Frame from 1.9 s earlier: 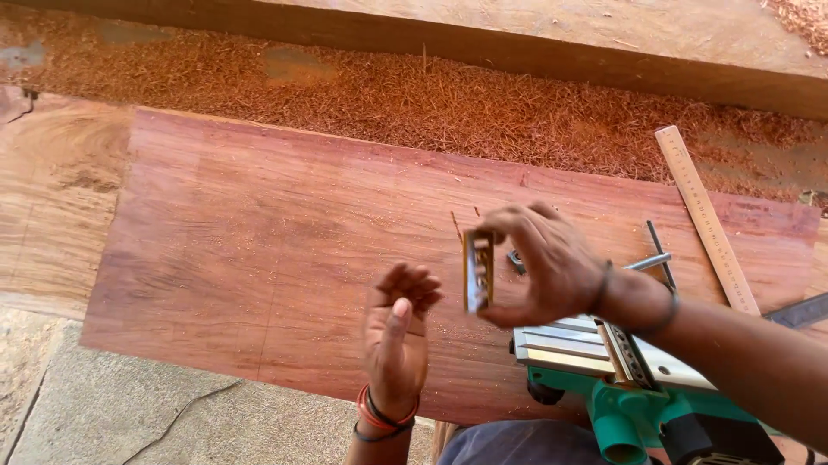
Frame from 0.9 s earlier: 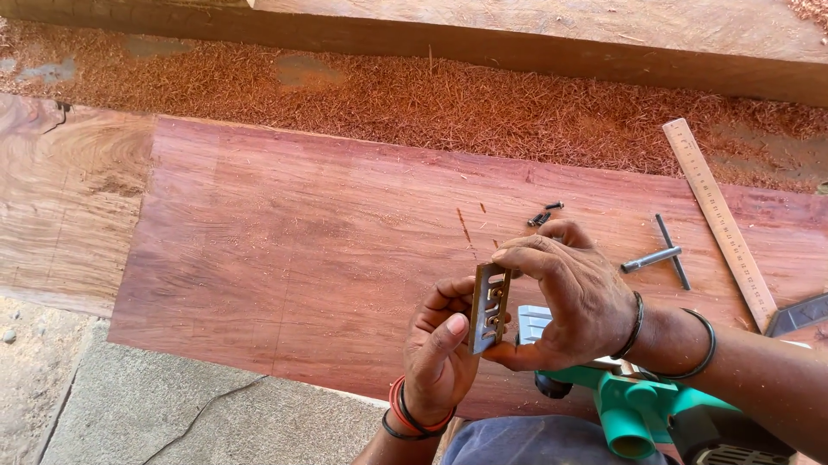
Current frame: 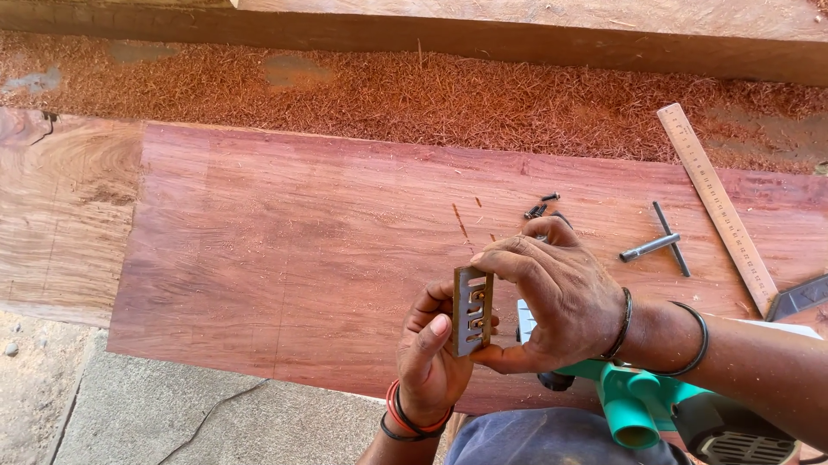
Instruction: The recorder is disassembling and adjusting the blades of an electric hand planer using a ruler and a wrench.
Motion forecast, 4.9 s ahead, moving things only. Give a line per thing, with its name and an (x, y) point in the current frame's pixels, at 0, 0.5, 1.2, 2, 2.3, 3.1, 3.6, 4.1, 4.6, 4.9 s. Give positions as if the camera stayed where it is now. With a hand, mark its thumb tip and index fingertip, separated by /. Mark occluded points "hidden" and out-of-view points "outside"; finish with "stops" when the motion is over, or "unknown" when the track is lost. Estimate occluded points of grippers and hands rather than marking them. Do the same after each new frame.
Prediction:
slotted brass-coloured planer blade: (474, 311) (468, 305) (526, 230) (553, 264) (499, 308) (488, 294) (487, 293) (463, 233) (453, 237) (453, 237)
green electric hand planer: (653, 387) (653, 387) (653, 387) (653, 387) (653, 387) (653, 387) (653, 387) (653, 387) (653, 387) (679, 392)
left hand: (439, 319)/(458, 287) (413, 317)/(455, 284) (413, 378)/(454, 294) (479, 408)/(481, 312) (459, 355)/(450, 304) (382, 302)/(376, 294) (380, 304)/(376, 310) (381, 304)/(376, 304) (552, 391)/(542, 348) (645, 423)/(664, 375)
right hand: (475, 351)/(477, 260) (471, 347)/(472, 257) (560, 247)/(486, 235) (650, 235)/(506, 272) (519, 367)/(498, 248) (505, 341)/(489, 244) (502, 341)/(488, 245) (472, 265)/(455, 199) (602, 265)/(596, 255) (678, 327)/(666, 316)

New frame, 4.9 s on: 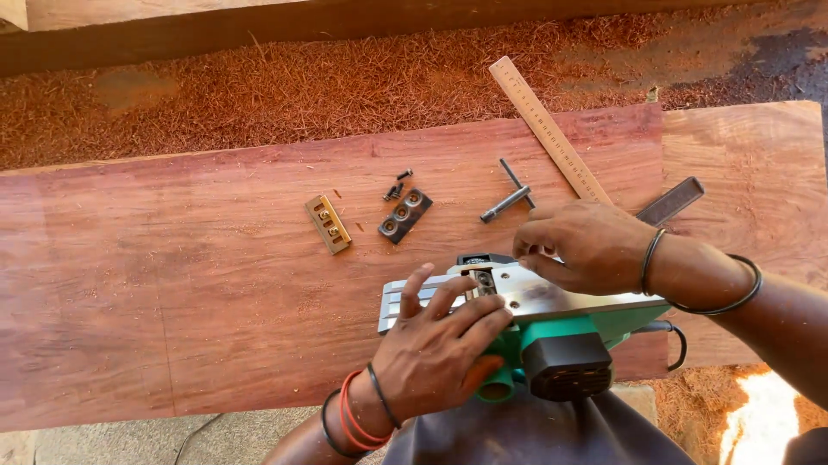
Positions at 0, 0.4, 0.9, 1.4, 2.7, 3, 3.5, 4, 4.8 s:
green electric hand planer: (533, 325) (535, 328) (536, 332) (535, 327) (532, 319) (530, 310) (530, 303) (521, 306) (519, 311)
T-handle socket wrench: (514, 196) (514, 196) (514, 196) (514, 196) (514, 196) (514, 196) (534, 174) (604, 147) (614, 147)
left hand: (500, 364)/(509, 317) (497, 364)/(499, 327) (496, 361)/(502, 327) (498, 370)/(497, 323) (502, 284)/(483, 275) (500, 271)/(484, 266) (495, 265)/(486, 260) (491, 265)/(479, 260) (482, 269)/(477, 263)
right hand: (529, 265)/(522, 256) (498, 276)/(500, 268) (487, 284)/(502, 276) (486, 284)/(501, 277) (596, 289)/(601, 258) (568, 209)/(568, 198) (547, 172)/(547, 166) (603, 159)/(615, 134) (544, 269)/(539, 230)

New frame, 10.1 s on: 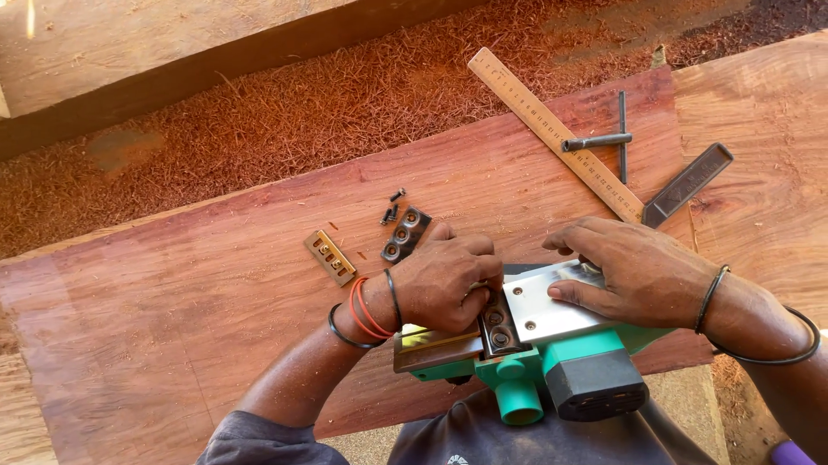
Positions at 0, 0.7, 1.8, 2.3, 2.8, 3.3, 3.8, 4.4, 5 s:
left hand: (487, 299)/(492, 294) (502, 292)/(477, 296) (507, 228)/(495, 227) (483, 325)/(493, 319) (491, 318)/(482, 304) (492, 317)/(494, 307) (497, 320)/(489, 307) (495, 318)/(491, 308) (497, 320)/(483, 313)

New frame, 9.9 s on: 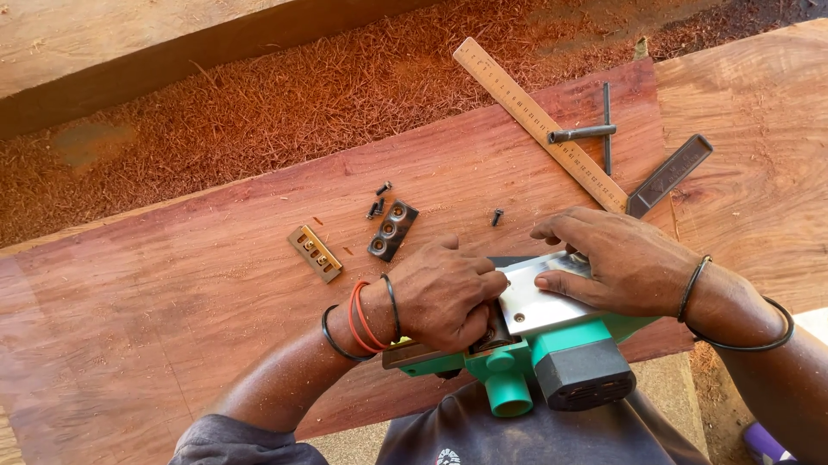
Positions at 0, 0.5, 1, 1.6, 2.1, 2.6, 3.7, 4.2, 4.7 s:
left hand: (478, 315)/(482, 299) (483, 311)/(468, 307) (495, 312)/(470, 305) (476, 315)/(473, 293) (478, 314)/(473, 301) (475, 319)/(473, 302) (490, 306)/(464, 308) (469, 215)/(466, 208) (478, 302)/(476, 297)

